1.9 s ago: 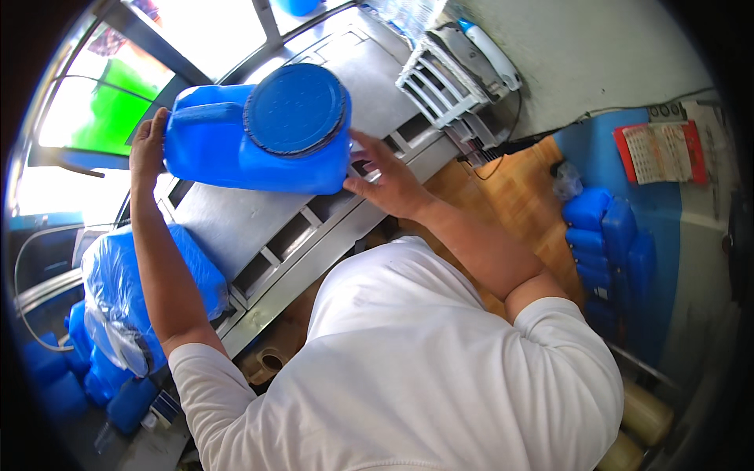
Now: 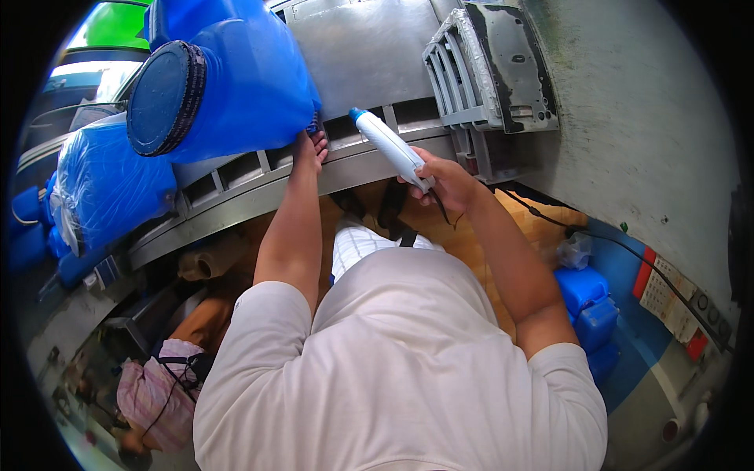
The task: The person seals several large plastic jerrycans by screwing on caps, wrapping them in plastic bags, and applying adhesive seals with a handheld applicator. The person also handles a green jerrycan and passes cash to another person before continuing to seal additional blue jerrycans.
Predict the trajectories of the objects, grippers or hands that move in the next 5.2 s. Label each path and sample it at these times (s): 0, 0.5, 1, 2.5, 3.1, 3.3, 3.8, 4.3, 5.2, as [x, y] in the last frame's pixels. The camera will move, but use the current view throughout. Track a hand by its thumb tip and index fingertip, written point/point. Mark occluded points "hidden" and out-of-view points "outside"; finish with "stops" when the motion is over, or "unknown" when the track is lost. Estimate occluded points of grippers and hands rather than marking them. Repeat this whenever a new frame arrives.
blue jerrycan with dark blue lid: [233, 85] [233, 85] [233, 85] [233, 85] [233, 85] [233, 85] [233, 85] [233, 85] [215, 94]
white and blue handheld heat gun: [391, 148] [360, 142] [361, 146] [362, 151] [354, 143] [354, 161] [303, 183] [332, 177] [439, 178]
left hand: [300, 122]/[311, 128] [303, 121]/[315, 129] [304, 120]/[317, 127] [303, 119]/[314, 128] [300, 123]/[315, 127] [304, 133]/[314, 139] [268, 223]/[265, 215] [248, 237]/[245, 231] [215, 113]/[137, 72]
right hand: [418, 168]/[401, 152] [376, 160]/[373, 146] [380, 160]/[374, 150] [385, 158]/[374, 152] [370, 148]/[364, 138] [370, 182]/[368, 164] [304, 206]/[319, 189] [330, 206]/[350, 188] [458, 222]/[456, 179]

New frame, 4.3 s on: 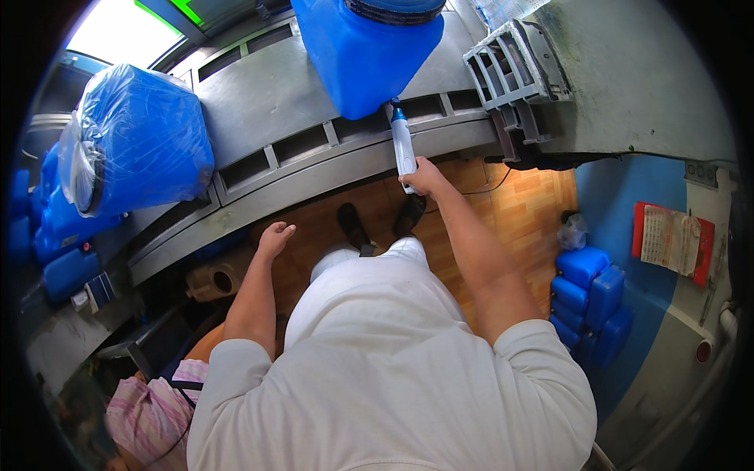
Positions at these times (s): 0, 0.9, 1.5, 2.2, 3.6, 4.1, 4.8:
blue jerrycan with dark blue lid: [368, 49] [376, 25] [474, 29] [451, 41] [471, 64] stops
white and blue handheld heat gun: [404, 148] [528, 118] [560, 68] [561, 69] hidden hidden hidden
metal-framed glass door with white panel: hidden hidden [600, 129] [600, 129] [600, 129] [594, 119] [585, 108]
left hand: [293, 227]/[285, 225] [390, 34]/outside [474, 47]/outside [410, 25]/outside [576, 173]/[583, 159] [572, 125]/[565, 99] [570, 118]/[567, 95]
right hand: [397, 180]/[410, 166] [545, 151]/[532, 127] [560, 93]/[568, 86] [528, 202]/[527, 192] [577, 263]/[576, 263] [581, 241]/[579, 243] [574, 225]/[571, 229]

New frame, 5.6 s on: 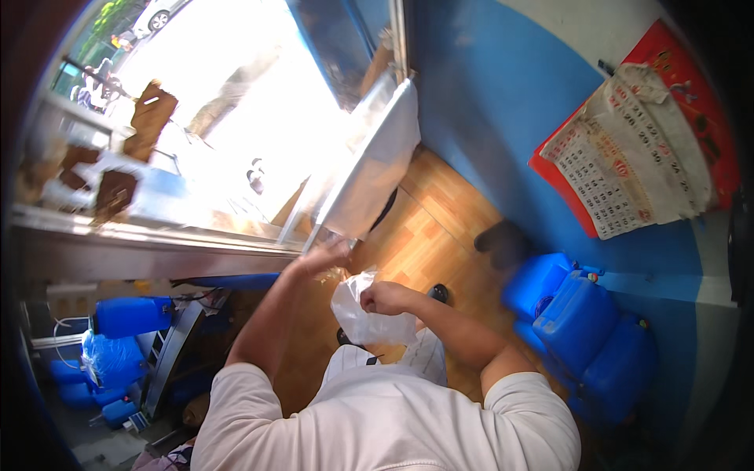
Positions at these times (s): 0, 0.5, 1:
clear plastic bag: [368, 313] [250, 330] [240, 342]
metal-framed glass door with white panel: [348, 159] [318, 187] [395, 184]
left hand: [345, 256]/[347, 239] [198, 326]/[198, 321] [199, 331]/[195, 324]
right hand: [368, 312]/[366, 310] [226, 281]/[219, 257] [317, 293]/[317, 271]

